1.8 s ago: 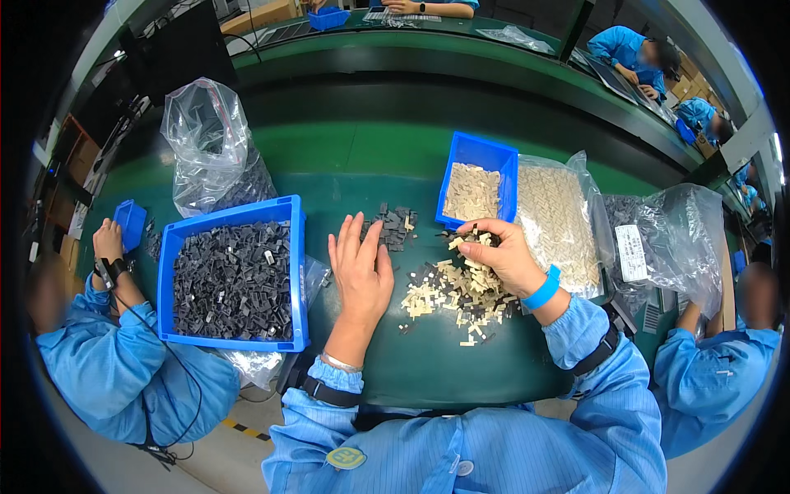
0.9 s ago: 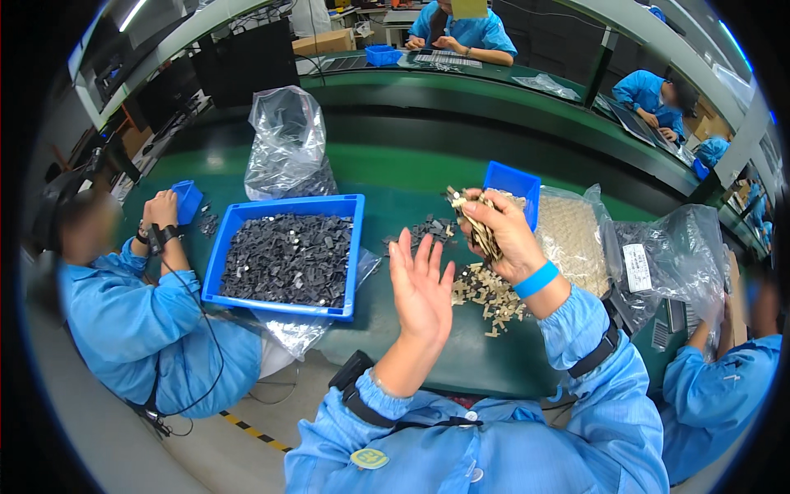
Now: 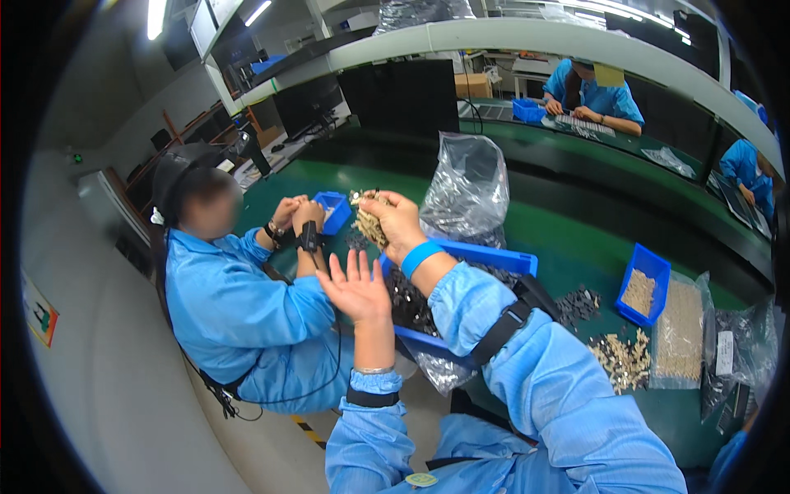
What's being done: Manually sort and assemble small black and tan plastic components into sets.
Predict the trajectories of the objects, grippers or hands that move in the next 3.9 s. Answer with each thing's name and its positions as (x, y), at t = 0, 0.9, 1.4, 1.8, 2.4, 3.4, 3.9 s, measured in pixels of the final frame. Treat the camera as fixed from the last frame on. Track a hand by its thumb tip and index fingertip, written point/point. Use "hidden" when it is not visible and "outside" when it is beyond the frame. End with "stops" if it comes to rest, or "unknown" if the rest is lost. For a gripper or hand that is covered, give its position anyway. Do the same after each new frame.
handful of tan plastic pieces: (368, 219) (324, 249) stops
left hand: (315, 272)/(333, 254) (320, 284)/(301, 274) (324, 281)/(308, 268) (325, 280)/(316, 270) (324, 280)/(316, 270) (305, 263)/(298, 254) (563, 439)/(576, 371)
right hand: (362, 198)/(363, 196) (322, 237)/(328, 234) (316, 227)/(322, 232) (323, 220)/(323, 228) (338, 198)/(320, 217) unknown

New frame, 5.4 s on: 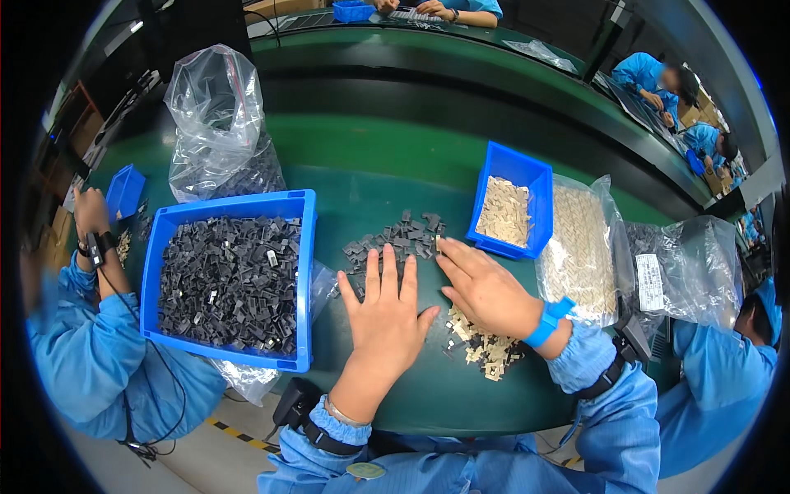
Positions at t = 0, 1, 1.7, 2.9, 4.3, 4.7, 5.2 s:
small blue bin of tan parts: (511, 201) (511, 201) (511, 201) (511, 201) (535, 193) (594, 293) (603, 282)
labelled clear bag of black parts: (676, 269) (676, 269) (676, 269) (676, 269) (676, 269) (676, 269) (657, 271)
loose pile of tan and black pieces: (484, 338) (484, 338) (480, 329) (520, 345) (486, 304) (506, 312) (506, 312)
left hand: (432, 308)/(410, 259) (352, 300)/(341, 257) (354, 301)/(336, 257) (527, 354)/(521, 288) (533, 336)/(534, 313) (526, 329)/(535, 310) (513, 306)/(523, 290)
right hand: (448, 293)/(444, 259) (446, 285)/(439, 257) (478, 350)/(470, 312) (573, 328)/(579, 301) (568, 210)/(570, 190) (613, 311)/(620, 292) (709, 291)/(716, 294)

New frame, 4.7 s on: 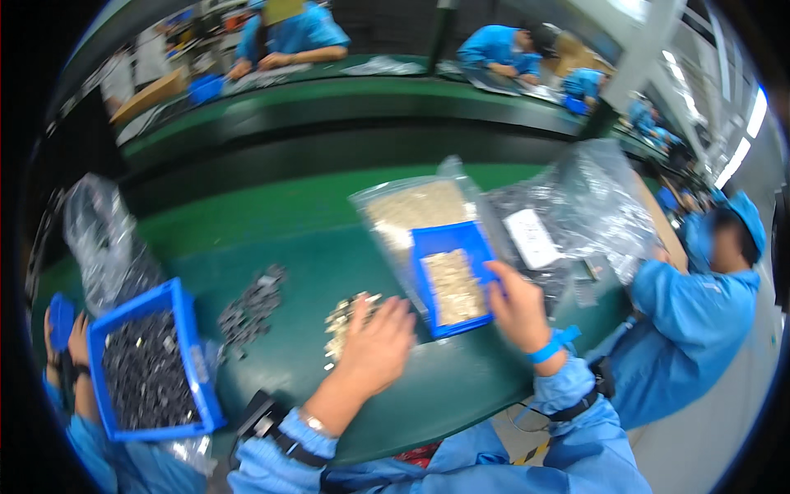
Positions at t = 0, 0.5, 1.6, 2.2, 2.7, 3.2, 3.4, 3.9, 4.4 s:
labelled clear bag of black parts: (568, 222) (551, 221) (523, 226) (530, 243) (519, 243) (514, 247) (512, 247) (515, 246) (522, 237)
left hand: (409, 338)/(411, 316) (378, 322)/(381, 304) (630, 215)/(627, 204) (560, 209)/(569, 213) (533, 226)/(526, 221) (537, 221)/(527, 217) (535, 214)/(521, 213) (521, 190)/(514, 194) (531, 175)/(534, 179)
right hand: (497, 285)/(495, 263) (613, 214)/(625, 212) (539, 239)/(528, 227) (541, 218)/(532, 211) (528, 209)/(528, 212) (524, 202)/(519, 207) (522, 205)/(518, 206) (534, 183)/(517, 189) (557, 183)/(541, 182)

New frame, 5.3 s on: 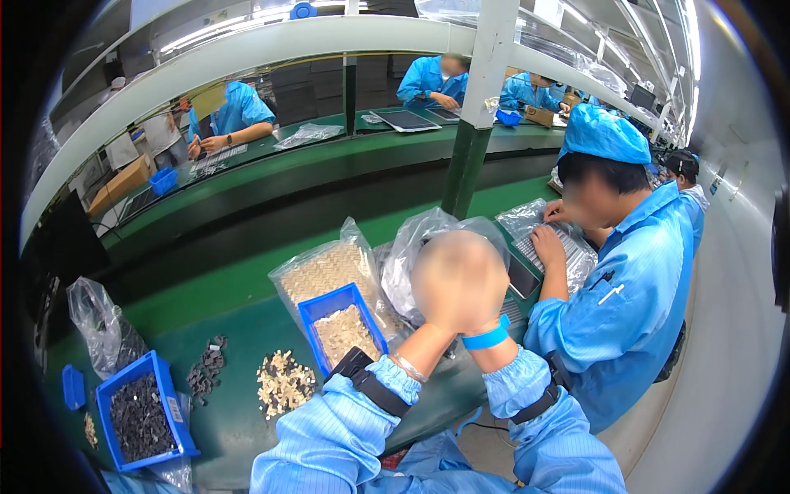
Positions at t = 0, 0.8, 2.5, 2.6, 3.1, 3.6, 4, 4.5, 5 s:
handful of black plastic pieces: (460, 274) hidden (101, 406) (93, 403) stops

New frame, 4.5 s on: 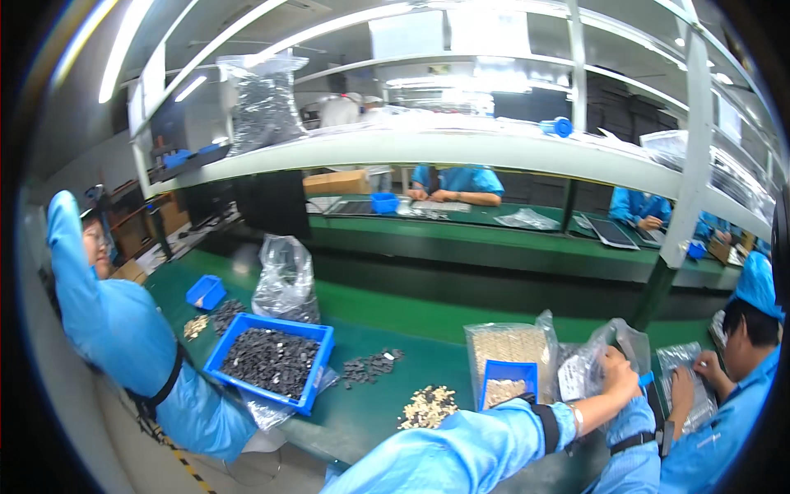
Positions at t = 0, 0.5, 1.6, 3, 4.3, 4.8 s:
labelled clear bag of black parts: (599, 364) (597, 379) (605, 380) stops
handful of black plastic pieces: hidden hidden (623, 386) (233, 286) (228, 307) (228, 307)
left hand: (627, 365)/(623, 356) (608, 365)/(603, 363) (633, 370)/(633, 371) (219, 274)/(226, 273) (119, 287)/(124, 264) (219, 297)/(221, 269)
right hand: (605, 357)/(603, 352) (596, 357)/(600, 354) (643, 372)/(633, 369) (227, 269)/(227, 275) (236, 235)/(245, 244) (583, 377)/(592, 382)

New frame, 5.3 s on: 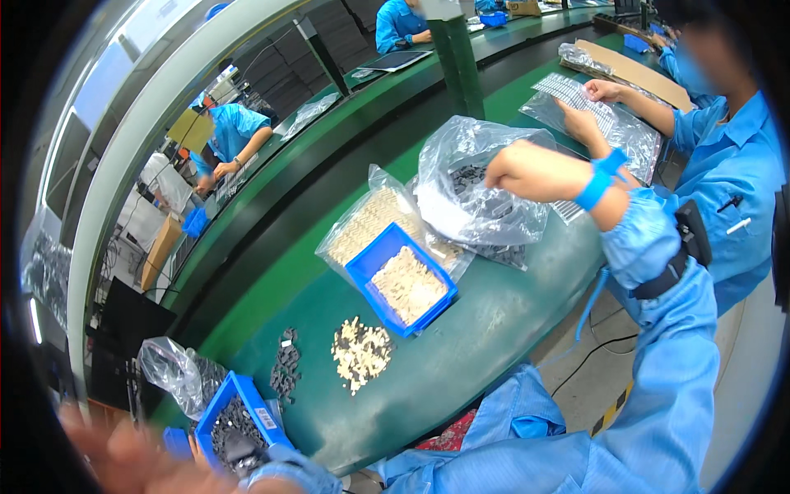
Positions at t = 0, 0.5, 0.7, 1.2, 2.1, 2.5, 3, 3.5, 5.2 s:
labelled clear bag of black parts: (479, 191) (479, 195) (474, 203) (465, 204) (490, 201) (486, 196) (492, 198) (491, 212) (491, 212)
handful of black plastic pieces: hidden hidden hidden hidden (470, 171) (483, 167) (504, 176) (507, 192) (279, 350)
left hand: (175, 419)/(146, 332) (504, 212)/(482, 207) (487, 195)/(473, 206) (462, 219)/(448, 199) (436, 148)/(435, 156) (478, 135)/(459, 137) (507, 161)/(486, 154) (521, 182)/(500, 169) (270, 343)/(266, 337)
right hand: (500, 179)/(490, 181) (444, 196)/(436, 187) (443, 189)/(438, 183) (437, 186)/(442, 183) (442, 158)/(435, 156) (485, 136)/(475, 137) (518, 160)/(502, 158) (530, 177)/(513, 179) (278, 336)/(279, 334)

